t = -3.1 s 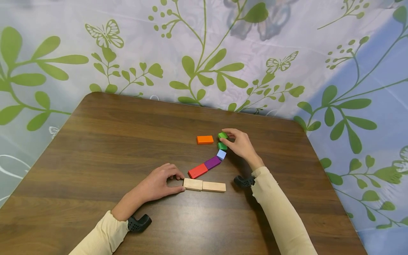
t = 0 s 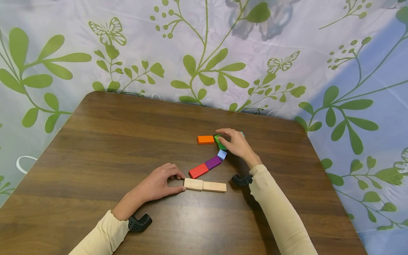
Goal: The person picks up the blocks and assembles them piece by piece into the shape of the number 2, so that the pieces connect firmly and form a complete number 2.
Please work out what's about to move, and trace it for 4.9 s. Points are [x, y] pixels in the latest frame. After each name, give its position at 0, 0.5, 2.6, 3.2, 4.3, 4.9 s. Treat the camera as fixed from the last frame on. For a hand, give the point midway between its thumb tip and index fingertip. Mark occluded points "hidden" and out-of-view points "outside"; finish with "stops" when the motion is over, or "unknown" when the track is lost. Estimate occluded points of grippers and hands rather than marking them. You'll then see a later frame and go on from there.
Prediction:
right hand: [220, 135] [219, 135] [211, 140] [211, 138] stops

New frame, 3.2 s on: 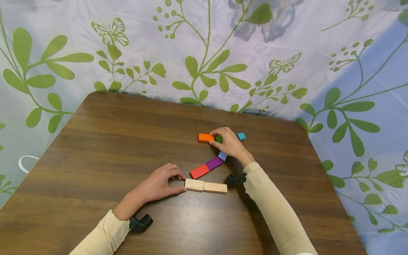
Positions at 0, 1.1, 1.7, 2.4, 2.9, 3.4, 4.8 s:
right hand: [213, 139] [213, 136] [213, 136] [214, 136] [214, 135] [214, 134] [232, 133]

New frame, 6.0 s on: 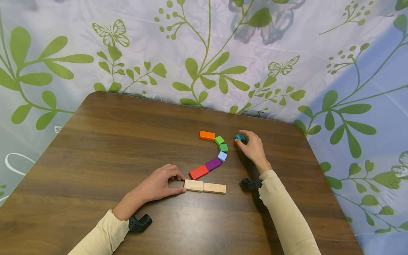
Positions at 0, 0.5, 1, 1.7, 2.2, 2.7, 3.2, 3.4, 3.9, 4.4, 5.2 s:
teal cube block: [240, 137] [240, 137] [239, 137] [238, 137] [237, 137] [232, 134] [225, 130] [222, 130] [215, 129] [210, 129] [200, 131]
right hand: [241, 136] [242, 137] [242, 137] [242, 138] [241, 137] [236, 133] [228, 130] [225, 129] [217, 129] [211, 130] [202, 131]

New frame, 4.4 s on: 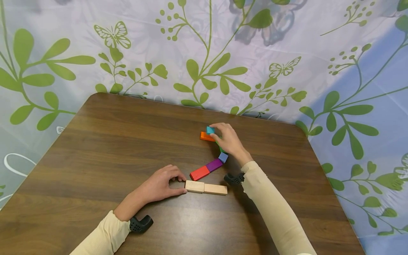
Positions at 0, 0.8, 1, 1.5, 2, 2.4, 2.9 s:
teal cube block: [210, 130] [201, 132] [200, 133] [196, 134] stops
right hand: [212, 131] [203, 132] [202, 133] [198, 134] stops

